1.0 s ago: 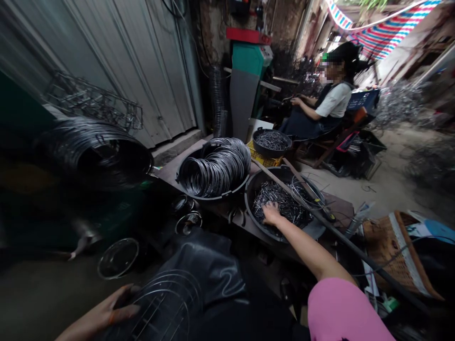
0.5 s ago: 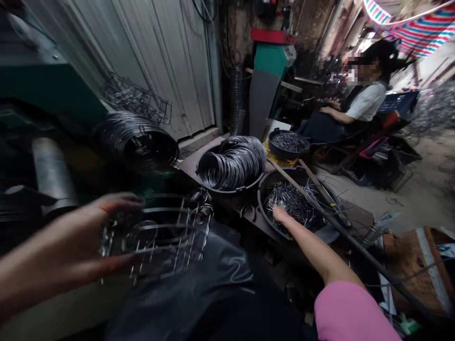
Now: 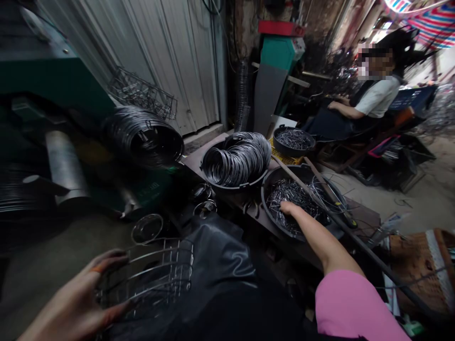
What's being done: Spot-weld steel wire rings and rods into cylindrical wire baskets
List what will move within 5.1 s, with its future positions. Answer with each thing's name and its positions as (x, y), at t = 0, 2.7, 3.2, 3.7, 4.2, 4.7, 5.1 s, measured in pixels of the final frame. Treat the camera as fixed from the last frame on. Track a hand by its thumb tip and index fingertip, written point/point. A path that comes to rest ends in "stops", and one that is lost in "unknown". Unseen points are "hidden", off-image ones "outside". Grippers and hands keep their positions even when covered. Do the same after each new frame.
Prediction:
cylindrical wire basket: (149, 284) hidden hidden (173, 284) (176, 294) (169, 285) (141, 243)
handful of short steel rods: hidden (278, 216) (278, 217) (279, 219) (273, 211) (228, 218) (181, 225)

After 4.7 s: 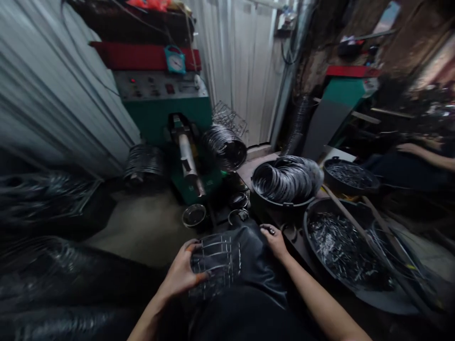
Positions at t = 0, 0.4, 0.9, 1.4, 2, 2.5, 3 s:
cylindrical wire basket: (215, 263) (206, 221) (212, 224) (210, 224) (203, 213) (201, 208) (202, 202)
handful of short steel rods: (271, 229) (234, 219) (221, 220) (217, 226) (210, 214) (207, 204) (213, 195)
left hand: (205, 268)/(201, 246) (199, 231)/(192, 213) (209, 233)/(205, 215) (207, 231)/(202, 212) (199, 219)/(194, 202) (199, 207)/(192, 195) (198, 201)/(191, 189)

